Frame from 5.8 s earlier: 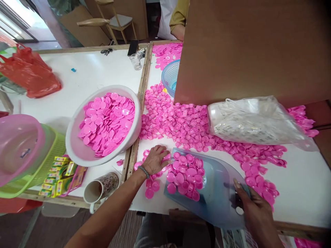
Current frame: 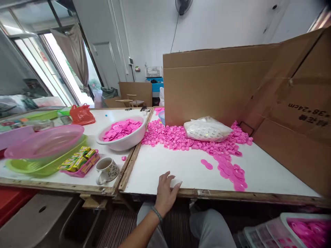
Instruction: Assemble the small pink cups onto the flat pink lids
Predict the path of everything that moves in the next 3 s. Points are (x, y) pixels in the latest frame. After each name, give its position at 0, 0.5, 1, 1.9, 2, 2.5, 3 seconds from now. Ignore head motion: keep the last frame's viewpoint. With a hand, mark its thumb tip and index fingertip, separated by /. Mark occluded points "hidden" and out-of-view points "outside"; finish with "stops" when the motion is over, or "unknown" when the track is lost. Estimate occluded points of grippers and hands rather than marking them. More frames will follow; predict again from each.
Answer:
translucent blue plastic scoop: hidden hidden (213, 132) (62, 133) (61, 137) (68, 138) (68, 138)

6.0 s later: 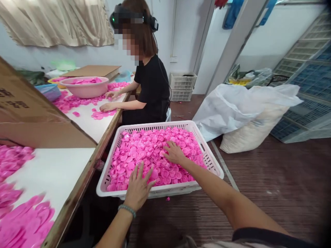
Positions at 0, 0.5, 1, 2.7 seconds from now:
left hand: (153, 183)/(152, 170) (148, 172)/(143, 161) (149, 171)/(139, 161) (127, 185)/(113, 179)
right hand: (164, 155)/(164, 148) (176, 144)/(179, 135) (151, 136)/(156, 131) (196, 174)/(195, 162)

